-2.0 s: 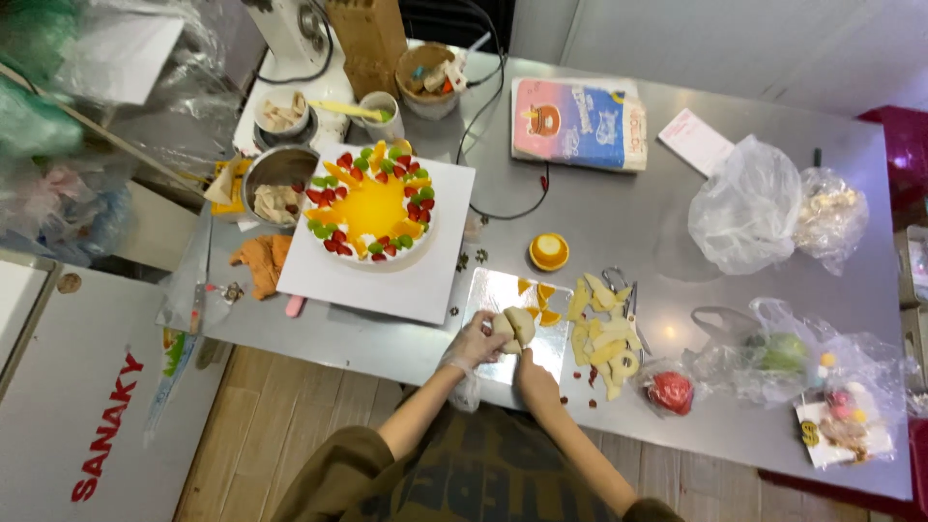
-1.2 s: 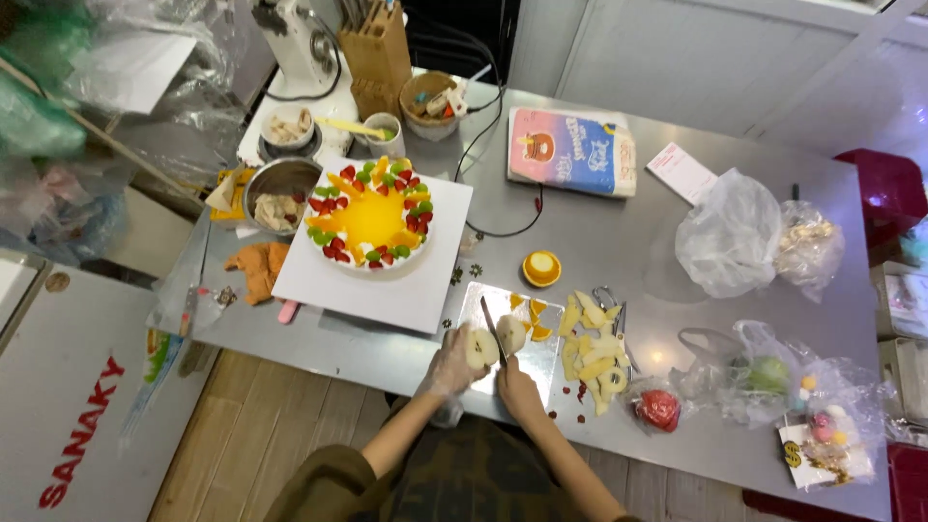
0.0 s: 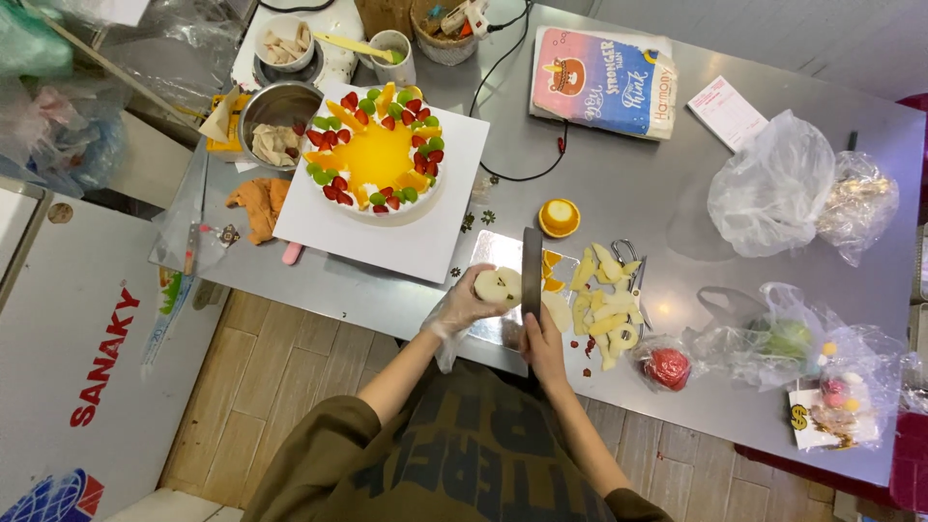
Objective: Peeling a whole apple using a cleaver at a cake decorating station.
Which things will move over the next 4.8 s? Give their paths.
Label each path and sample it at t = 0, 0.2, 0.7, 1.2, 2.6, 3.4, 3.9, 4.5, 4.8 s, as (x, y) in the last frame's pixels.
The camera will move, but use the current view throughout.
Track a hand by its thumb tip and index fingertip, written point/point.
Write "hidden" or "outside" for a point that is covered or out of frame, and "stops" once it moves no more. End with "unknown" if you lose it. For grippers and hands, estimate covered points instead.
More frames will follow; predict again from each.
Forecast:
cleaver with black handle: (531, 283) (546, 289) (506, 318) (522, 285) (652, 291) (552, 321) (567, 283) (599, 269) (598, 268)
peeled apple half: (497, 286) (502, 265) (526, 263) (541, 261) (574, 283) (556, 273) (586, 253) (543, 239) (546, 245)
left hand: (507, 314)/(492, 268) (505, 307)/(500, 234) (512, 272)/(516, 218) (526, 302)/(525, 222) (568, 306)/(583, 255) (565, 254)/(576, 255) (557, 225)/(593, 226) (520, 229)/(543, 194) (529, 235)/(549, 203)
right hand: (524, 317)/(525, 298) (551, 323)/(528, 314) (529, 357)/(566, 292) (533, 333)/(562, 293) (616, 311)/(619, 324) (576, 355)/(600, 286) (572, 324)/(603, 283) (601, 305)/(581, 308) (600, 301)/(578, 302)

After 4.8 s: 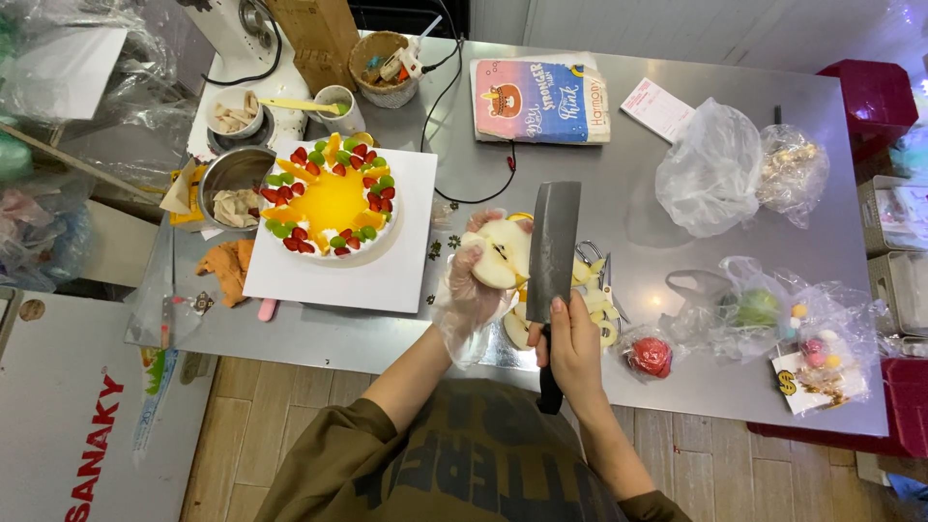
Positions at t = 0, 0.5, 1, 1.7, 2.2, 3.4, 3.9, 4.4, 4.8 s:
cleaver with black handle: (551, 268) (562, 273) (614, 277) (485, 302) (489, 303) (480, 313) (481, 308) stops
peeled apple half: (497, 254) (524, 265) (492, 284) (471, 305) (466, 296) (464, 305) (473, 300) (476, 298) (481, 299)
left hand: (479, 247)/(495, 215) (539, 278)/(533, 231) (484, 264)/(494, 260) (486, 326)/(457, 290) (462, 316)/(470, 300) (470, 327)/(454, 277) (471, 329)/(463, 272) (474, 319)/(467, 270) (474, 326)/(470, 281)
right hand: (558, 298)/(539, 303) (548, 298)/(545, 304) (583, 306)/(604, 306) (498, 337)/(505, 332) (500, 336)/(507, 334) (486, 349)/(493, 346) (479, 339)/(489, 341) (487, 326)/(494, 323) (477, 335)/(486, 335)

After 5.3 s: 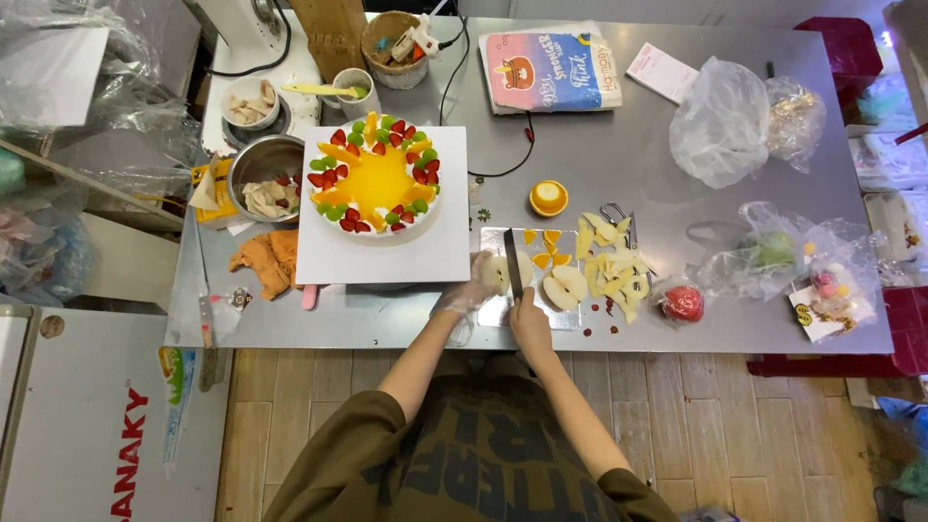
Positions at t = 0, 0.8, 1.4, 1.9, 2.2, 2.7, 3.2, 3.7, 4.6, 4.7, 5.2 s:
cleaver with black handle: (513, 267) (503, 269) (503, 270) (511, 271) (532, 270) (545, 291) (599, 259) (621, 228) (681, 196) (679, 198) (667, 208)
peeled apple half: (496, 273) (501, 272) (499, 274) (501, 278) (498, 282) (550, 240) (618, 232) (643, 228) (626, 239) (628, 238) (587, 222)
left hand: (503, 292)/(489, 250) (496, 290)/(488, 261) (502, 293)/(489, 252) (510, 287)/(493, 269) (503, 281)/(503, 264) (555, 223)/(587, 226) (637, 206)/(666, 208) (665, 208)/(682, 210) (655, 203)/(673, 216) (658, 202)/(672, 217) (604, 199)/(618, 213)
right hand: (515, 301)/(526, 295) (508, 294)/(518, 291) (504, 301)/(515, 292) (513, 305)/(516, 290) (530, 298)/(533, 281) (561, 326)/(599, 260) (611, 295)/(655, 234) (640, 273)/(667, 232) (688, 230)/(658, 232) (682, 229)/(655, 232) (650, 230)/(648, 233)

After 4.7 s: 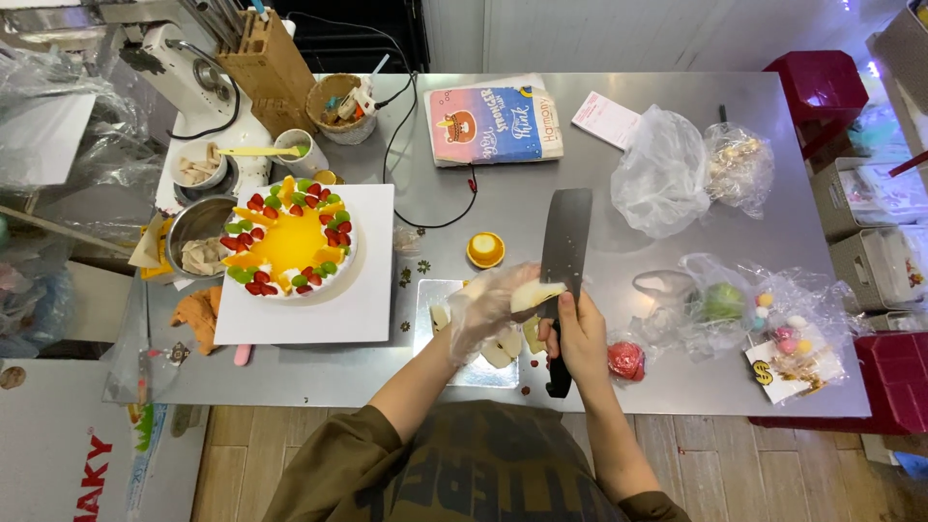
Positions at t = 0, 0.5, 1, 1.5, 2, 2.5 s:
cleaver with black handle: (563, 261) (575, 265) (557, 283) (536, 285) (517, 270) hidden
peeled apple half: (535, 296) (513, 275) (458, 323) stops
left hand: (534, 267)/(554, 282) (509, 257)/(529, 270) (400, 315)/(400, 310) (402, 320)/(432, 293) (417, 274)/(490, 269) (467, 360)/(485, 374)
right hand: (565, 293)/(545, 294) (557, 288)/(561, 289) (548, 309)/(560, 311) (533, 322)/(552, 297) (521, 290)/(520, 287) (606, 313)/(633, 311)

